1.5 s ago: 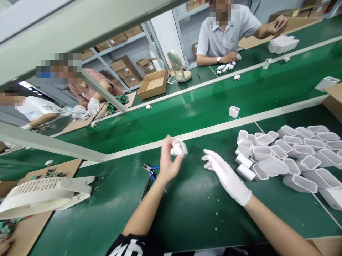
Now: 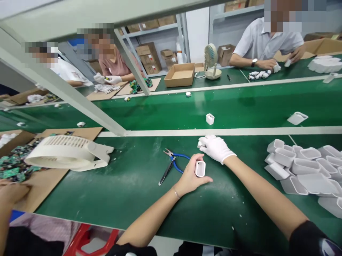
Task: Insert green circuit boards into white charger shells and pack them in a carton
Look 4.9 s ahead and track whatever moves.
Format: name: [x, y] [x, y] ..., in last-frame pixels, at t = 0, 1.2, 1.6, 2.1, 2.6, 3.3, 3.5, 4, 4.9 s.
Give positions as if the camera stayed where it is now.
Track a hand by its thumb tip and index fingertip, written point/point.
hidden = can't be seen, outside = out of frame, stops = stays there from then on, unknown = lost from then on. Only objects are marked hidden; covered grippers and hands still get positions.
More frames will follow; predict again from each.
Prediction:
white charger shell: [200, 169] [201, 180] [202, 180] [205, 182] [205, 184] [205, 181] [205, 180] [211, 176] [243, 117]
circuit board with white cap: [201, 144] [213, 184] [212, 184] [212, 186] [205, 186] [207, 183] [205, 181] [208, 175] hidden
left hand: [214, 180]/[203, 157] [200, 169]/[201, 175] [202, 171]/[202, 176] [204, 171]/[204, 179] [204, 167]/[207, 179] [209, 166]/[209, 177] [206, 164]/[206, 176] [205, 162]/[212, 170] [247, 145]/[235, 136]
right hand: [200, 147]/[201, 146] [216, 188]/[216, 186] [216, 188]/[215, 183] [212, 191]/[207, 177] [219, 185]/[212, 167] [219, 199]/[206, 178] [238, 194]/[219, 170] [233, 184]/[224, 171] [225, 179]/[222, 164]

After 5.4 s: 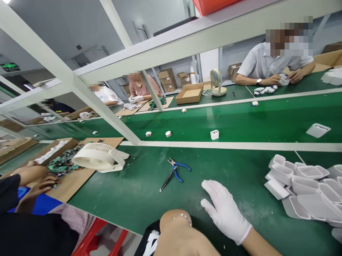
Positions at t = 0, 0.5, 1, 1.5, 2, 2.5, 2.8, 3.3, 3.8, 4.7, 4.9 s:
white charger shell: hidden hidden hidden hidden hidden [256, 165] [218, 176] [211, 179] [208, 178] [210, 178] [213, 180]
circuit board with white cap: [168, 134] [168, 134] [209, 147] [285, 171] [270, 168] [260, 166] [255, 165] [212, 164] [206, 168] [206, 167] [205, 164]
right hand: [204, 201]/[203, 185] [207, 194]/[206, 179] [212, 181]/[209, 172] [251, 164]/[239, 169] unknown

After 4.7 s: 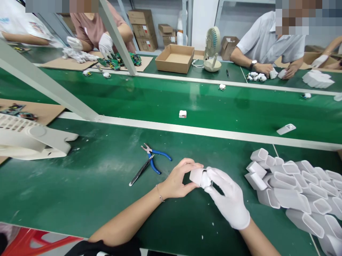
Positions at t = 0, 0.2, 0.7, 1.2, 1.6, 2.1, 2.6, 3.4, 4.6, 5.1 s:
white charger shell: [197, 176] [201, 179] [203, 182] [207, 184] [206, 182] [208, 185] [207, 183] [192, 115] [249, 124] [249, 124]
white charger shell: hidden hidden hidden hidden [260, 155] [260, 155] [260, 155] [260, 155] [260, 155] [270, 153]
circuit board with white cap: [206, 180] [207, 182] [208, 182] [208, 184] [207, 182] [209, 185] [208, 183] [195, 114] hidden hidden
circuit board with white cap: [183, 114] [183, 114] [183, 114] [183, 114] [183, 114] [183, 114] [183, 114] [183, 114] [220, 161] [229, 169]
left hand: [201, 186]/[204, 168] [203, 189]/[205, 169] [206, 193]/[210, 174] [206, 191]/[209, 175] [207, 192]/[208, 173] [205, 193]/[213, 180] [206, 193]/[213, 176] [196, 120]/[196, 109] [245, 176]/[258, 152] [268, 156]/[263, 156]
right hand: [209, 184]/[204, 175] [213, 181]/[205, 160] [204, 180]/[196, 170] [200, 184]/[202, 166] [220, 174]/[201, 166] [204, 188]/[202, 172] [204, 182]/[203, 168] [206, 168]/[201, 169] [226, 153]/[216, 150] [231, 158]/[224, 164]

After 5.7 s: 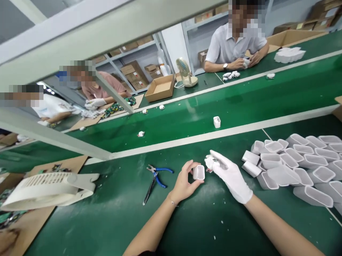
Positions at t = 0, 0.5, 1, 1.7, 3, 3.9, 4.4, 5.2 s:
white charger shell: [199, 172] [186, 173] [185, 171] [184, 173] [197, 170] [181, 131] [213, 121] [213, 121]
circuit board with white cap: [210, 163] [224, 183] [225, 187] [224, 194] [199, 184] [165, 135] hidden hidden
circuit board with white cap: [141, 134] [141, 134] [141, 134] [141, 134] [141, 134] [141, 134] [213, 120] hidden
left hand: [203, 180]/[194, 161] [200, 184]/[185, 163] [201, 184]/[187, 163] [199, 185]/[188, 166] [200, 184]/[191, 163] [176, 132]/[172, 123] [202, 125]/[200, 114] [243, 168]/[246, 159]
right hand: [211, 162]/[209, 154] [204, 182]/[201, 169] [204, 184]/[200, 169] [204, 187]/[196, 174] [211, 161]/[203, 161] [207, 162]/[204, 169] [211, 157]/[209, 167] [218, 144]/[214, 144]

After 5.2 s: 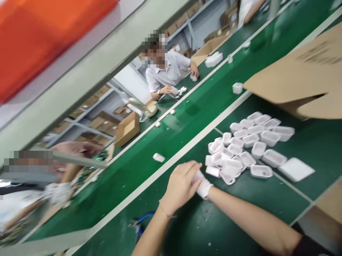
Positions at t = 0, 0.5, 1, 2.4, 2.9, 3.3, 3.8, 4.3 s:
white charger shell: hidden [201, 181] [168, 193] [151, 209] [150, 210] [152, 210] [167, 208] [169, 176]
circuit board with white cap: hidden hidden [152, 193] [146, 210] [139, 212] [137, 212] [154, 209] [148, 183]
left hand: [200, 180]/[199, 170] [197, 189]/[191, 187] [173, 195]/[172, 183] [170, 211]/[165, 193] [169, 212]/[166, 193] [174, 214]/[171, 192] [182, 215]/[183, 193] [174, 176]/[171, 168]

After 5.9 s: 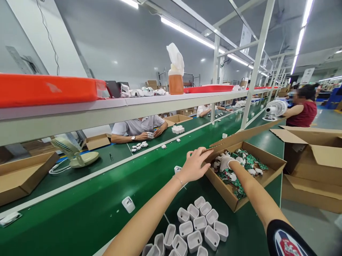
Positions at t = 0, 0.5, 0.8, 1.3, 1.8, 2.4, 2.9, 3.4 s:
flat cardboard sheet: [240, 137] [241, 138] [248, 144] [252, 156] [239, 193] stops
handful of green circuit boards: [219, 164] [221, 168] [223, 171] [228, 182] outside outside stops
left hand: [209, 164]/[213, 151] [209, 166]/[215, 154] [211, 173]/[218, 160] [212, 183]/[217, 170] unknown

